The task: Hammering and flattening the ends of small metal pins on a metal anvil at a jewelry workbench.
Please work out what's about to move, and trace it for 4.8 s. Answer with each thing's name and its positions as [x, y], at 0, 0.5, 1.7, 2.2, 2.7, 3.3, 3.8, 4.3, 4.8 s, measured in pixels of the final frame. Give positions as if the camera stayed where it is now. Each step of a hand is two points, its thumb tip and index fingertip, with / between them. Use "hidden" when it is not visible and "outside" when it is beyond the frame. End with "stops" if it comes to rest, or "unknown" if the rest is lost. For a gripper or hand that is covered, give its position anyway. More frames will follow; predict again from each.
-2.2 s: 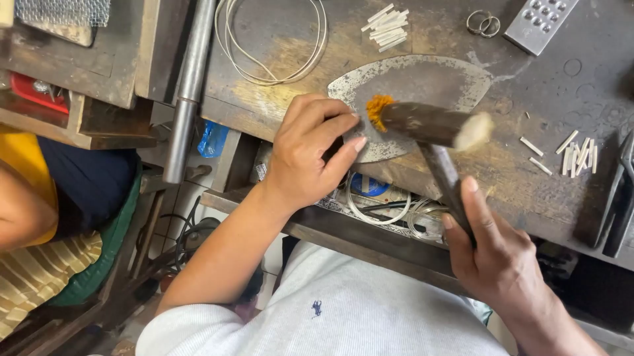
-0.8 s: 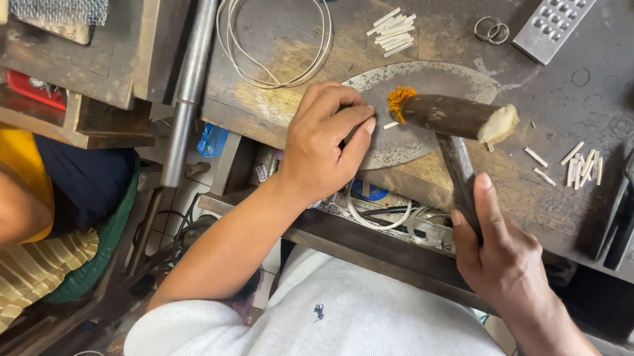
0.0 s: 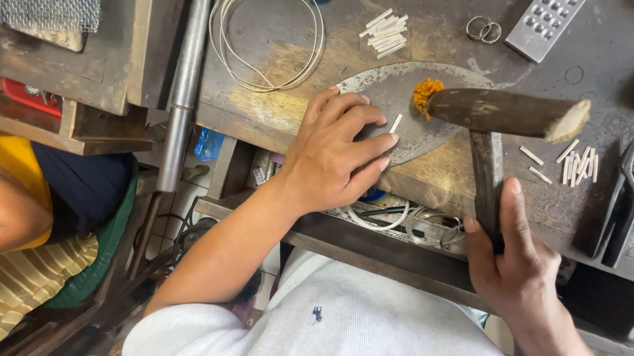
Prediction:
hammer with orange cloth band: [485, 146] [443, 144] [498, 104] [495, 79] [491, 89] [458, 157] [446, 154] [354, 138] [442, 114]
small flat silver pin: [395, 124] [388, 124] [429, 179] [423, 190] [402, 138] [388, 127] [399, 146] [409, 165] [404, 178]
left hand: [385, 155]/[390, 145] [375, 130]/[372, 130] [414, 183]/[407, 181] [414, 189]/[411, 195] [376, 143]/[378, 158] [374, 125]/[366, 140] [375, 124]/[362, 140] [376, 183]/[402, 163] [393, 175]/[402, 161]
right hand: [474, 223]/[517, 190] [446, 223]/[475, 183] [451, 208]/[522, 140] [438, 194]/[511, 117] [453, 188]/[518, 135] [468, 228]/[496, 197] [461, 226]/[480, 192] [411, 194]/[419, 166] [415, 182]/[488, 154]

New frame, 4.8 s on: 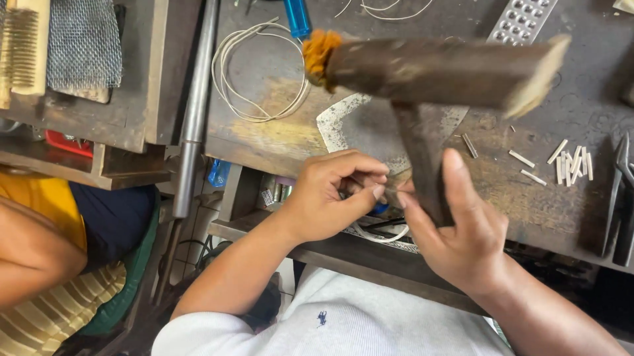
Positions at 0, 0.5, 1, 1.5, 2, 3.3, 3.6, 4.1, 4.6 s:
hammer with orange cloth band: [416, 129] [448, 108] [453, 178] [450, 165] outside outside outside [607, 171] [459, 153]
small flat silver pin: [389, 189] [375, 150] [372, 146] [374, 146] hidden hidden hidden hidden hidden
left hand: [380, 187]/[386, 174] [360, 154]/[359, 162] [355, 146]/[349, 165] [360, 147]/[352, 161] [399, 60]/[393, 66] [569, 136]/[590, 147] [535, 139]/[541, 145] [374, 138]/[372, 129] [340, 151]/[343, 150]
right hand: [402, 192]/[456, 162] [444, 188]/[487, 148] [468, 235]/[492, 210] [466, 235]/[488, 199] [549, 210]/outside outside outside/[614, 223] [548, 227]/[618, 176] [466, 230]/[495, 196]

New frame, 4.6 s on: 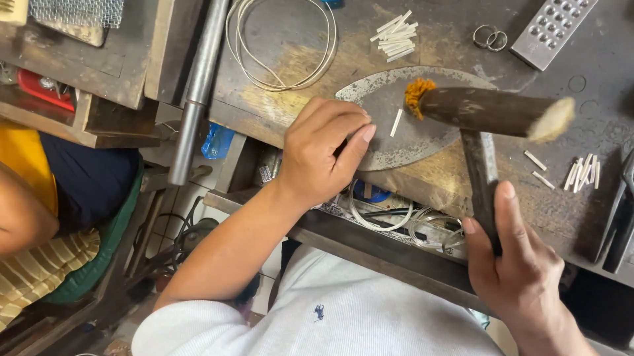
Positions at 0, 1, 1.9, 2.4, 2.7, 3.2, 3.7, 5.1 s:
hammer with orange cloth band: [478, 146] [441, 165] [445, 150] [456, 174] [511, 165] [548, 119] [510, 93] [470, 152]
small flat silver pin: [396, 123] [396, 123] [396, 123] [402, 127] [405, 129] [434, 174] [438, 204] [405, 128]
left hand: [370, 127]/[370, 127] [358, 121]/[360, 127] [373, 140]/[380, 142] [368, 135]/[375, 132] [400, 160]/[397, 125] [416, 171]/[417, 164] [417, 202]/[420, 198] [385, 124]/[375, 142]
right hand: [473, 224]/[510, 193] [451, 231]/[471, 201] [449, 221]/[476, 187] [459, 238]/[492, 210] [488, 232]/[540, 206] [486, 219]/[573, 162] [455, 207]/[540, 130] [475, 227]/[509, 197]

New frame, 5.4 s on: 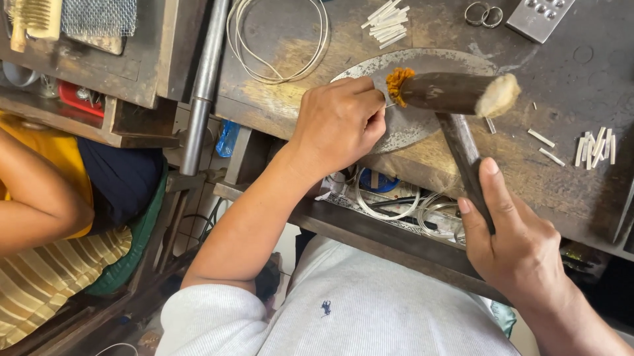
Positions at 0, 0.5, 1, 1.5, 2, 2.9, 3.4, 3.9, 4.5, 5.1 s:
hammer with orange cloth band: [455, 129] [411, 90] [468, 81] [531, 42] [512, 43] [454, 135] [500, 120] [448, 140] [434, 142] [539, 119]
small flat silver pin: [390, 106] [415, 149] [425, 164] [432, 167] [425, 151] [385, 111] [391, 108] [382, 110] [394, 128] [405, 144]
left hand: [373, 105]/[365, 122] [402, 150]/[403, 157] [417, 165]/[425, 153] [419, 175]/[415, 179] [406, 159]/[399, 166] [373, 113]/[362, 129] [372, 110]/[378, 106] [346, 88]/[354, 82] [348, 88]/[356, 82] [401, 135]/[387, 150]
right hand: [468, 204]/[493, 168] [417, 173]/[465, 133] [426, 161]/[503, 129] [444, 165]/[540, 86] [444, 159]/[525, 91] [475, 210]/[494, 170] [495, 203]/[536, 165] [464, 207]/[482, 171] [455, 209]/[470, 173] [512, 204]/[567, 169]

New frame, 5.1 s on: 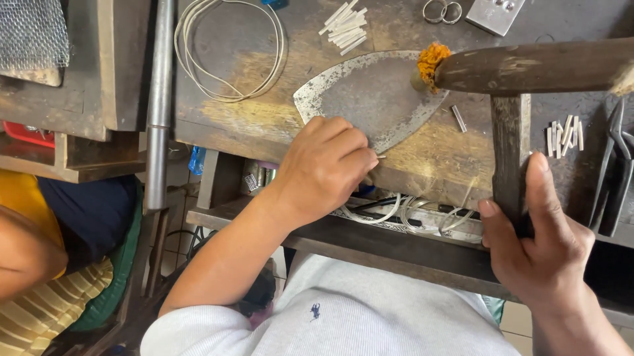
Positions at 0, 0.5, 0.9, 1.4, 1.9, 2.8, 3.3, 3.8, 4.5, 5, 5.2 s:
hammer with orange cloth band: [510, 117] [436, 137] [411, 133] [402, 141] [388, 154] [576, 84] outside outside outside [374, 165] [328, 158]
small flat silver pin: [378, 157] [343, 122] [343, 122] [343, 122] hidden hidden hidden hidden hidden hidden hidden
small flat silver pin: hidden hidden hidden hidden hidden hidden hidden hidden [354, 111] [360, 123] [360, 123]
left hand: [373, 149]/[361, 166] [308, 99]/[314, 96] [300, 98]/[305, 100] [293, 100]/[299, 99] [292, 95]/[298, 97] [350, 72]/[341, 82] [447, 48]/[439, 49] [566, 163]/[593, 137] [376, 106]/[378, 105] [384, 198]/[383, 148] [357, 169]/[369, 166]
right hand: [492, 204]/[542, 167] [454, 210]/[474, 173] [435, 207]/[449, 166] [430, 209]/[441, 173] [421, 212]/[426, 179] [518, 184]/[586, 126] [611, 167]/outside outside [630, 160]/outside [441, 231]/[447, 188] [392, 249]/[392, 192]

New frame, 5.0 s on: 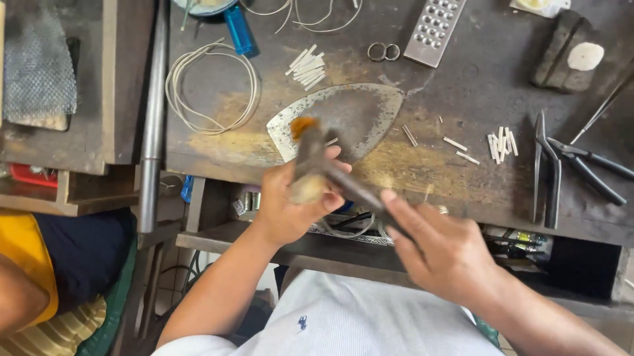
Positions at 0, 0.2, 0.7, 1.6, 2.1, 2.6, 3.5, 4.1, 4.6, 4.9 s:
hammer with orange cloth band: [335, 175] [293, 170] [273, 161] [273, 162] [267, 152] [263, 150] [446, 156] [385, 164] [377, 160] [375, 167]
small flat silver pin: [330, 142] [330, 142] [330, 142] [330, 142] [330, 142] [330, 142] [327, 146] [300, 148] stops
perforated steel draw plate: [436, 22] [436, 22] [427, 46] hidden hidden hidden hidden hidden hidden hidden
left hand: [339, 200]/[338, 160] [316, 177]/[327, 175] [281, 157]/[294, 155] [282, 157]/[293, 157] [282, 151]/[291, 151] [283, 147]/[292, 147] [324, 177]/[310, 153] [281, 158]/[278, 143] stops
right hand: [398, 229]/[395, 190] [355, 247]/[349, 196] [443, 12]/[437, 23] [485, 33]/[501, 33] unknown

